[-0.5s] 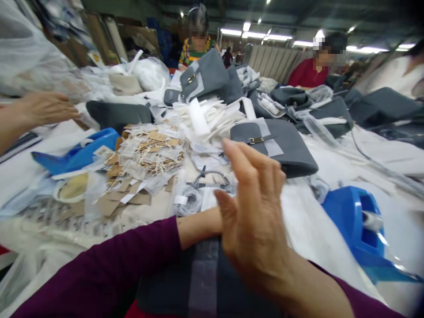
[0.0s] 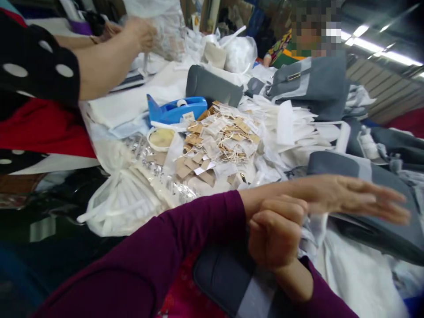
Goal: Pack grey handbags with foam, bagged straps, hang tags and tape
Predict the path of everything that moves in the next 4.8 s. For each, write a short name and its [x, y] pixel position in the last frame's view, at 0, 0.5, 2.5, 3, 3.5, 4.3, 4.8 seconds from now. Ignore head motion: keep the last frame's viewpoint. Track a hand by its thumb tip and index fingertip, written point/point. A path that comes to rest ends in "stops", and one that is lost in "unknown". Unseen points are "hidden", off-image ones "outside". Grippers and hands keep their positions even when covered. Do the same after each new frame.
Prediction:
grey handbag with wrapped straps: [242, 281] [225, 259] [267, 212] [241, 261] [231, 258] [231, 277] [227, 268]
white foam strip: hidden hidden hidden [328, 93] [174, 257] [186, 253] [197, 235]
left hand: [331, 163]/[325, 206] [173, 231]/[183, 220] [292, 115]/[308, 120] [315, 95]/[356, 62] [204, 220]/[214, 186] [206, 220]/[222, 221] [186, 253]/[198, 253]
right hand: [255, 219]/[248, 222] [215, 211]/[218, 219] [205, 203]/[219, 209] [220, 205]/[227, 218] [232, 209]/[233, 227] [216, 210]/[223, 226] [218, 210]/[226, 227]

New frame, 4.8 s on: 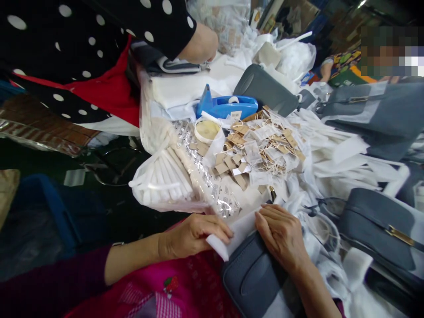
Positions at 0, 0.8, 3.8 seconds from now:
grey handbag with wrapped straps: [264, 276] [285, 285] hidden
white foam strip: [233, 233] [255, 229] hidden
left hand: [226, 247]/[234, 250] [250, 237]/[258, 235] outside/[367, 8]
right hand: [258, 216]/[262, 235] [262, 225]/[262, 232] outside

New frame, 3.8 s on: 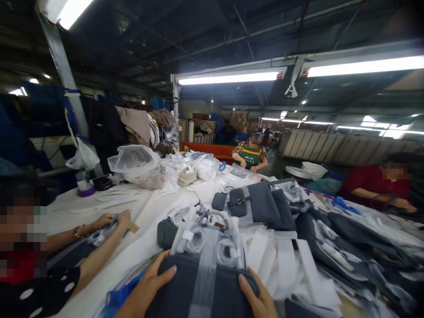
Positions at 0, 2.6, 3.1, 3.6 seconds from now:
grey handbag with wrapped straps: [204, 283] [200, 213] [188, 214] [194, 216]
right hand: [246, 276]/[243, 269] [222, 231]/[230, 220] [216, 254]/[217, 229] outside

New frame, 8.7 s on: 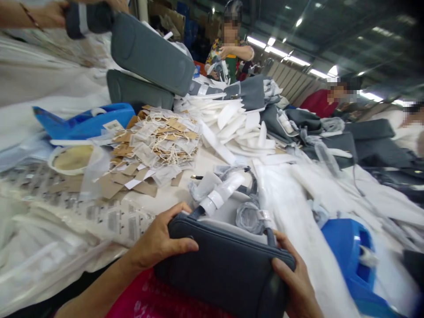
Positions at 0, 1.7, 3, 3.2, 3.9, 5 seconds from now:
grey handbag with wrapped straps: [225, 261] [192, 244] [275, 259] [229, 247] [236, 261] [224, 260]
left hand: [196, 245]/[191, 223] [177, 259]/[169, 213] unknown

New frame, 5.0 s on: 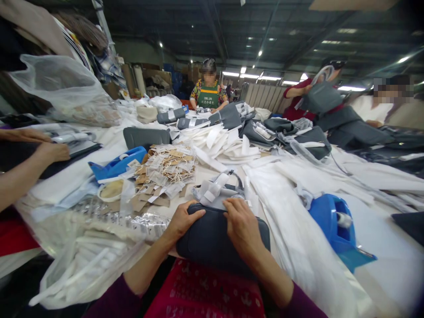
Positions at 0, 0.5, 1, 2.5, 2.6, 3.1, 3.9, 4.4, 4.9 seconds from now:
grey handbag with wrapped straps: [222, 235] [225, 237] [228, 237] [224, 237] [224, 237] [226, 237] [222, 226] [220, 224] [227, 234]
left hand: [204, 211]/[202, 211] [211, 198]/[207, 192] [213, 189]/[212, 191] [232, 203]/[236, 189] [230, 205]/[237, 189] [229, 209]/[239, 188] [221, 217]/[230, 209] [232, 225]/[232, 216] [223, 214]/[231, 212]
right hand: [229, 214]/[222, 205] [214, 211]/[212, 215] [216, 211]/[215, 213] [243, 201]/[246, 191] [242, 198]/[246, 191] [237, 214]/[230, 207] [231, 224]/[223, 220] [233, 220]/[228, 219] [235, 221]/[227, 217]

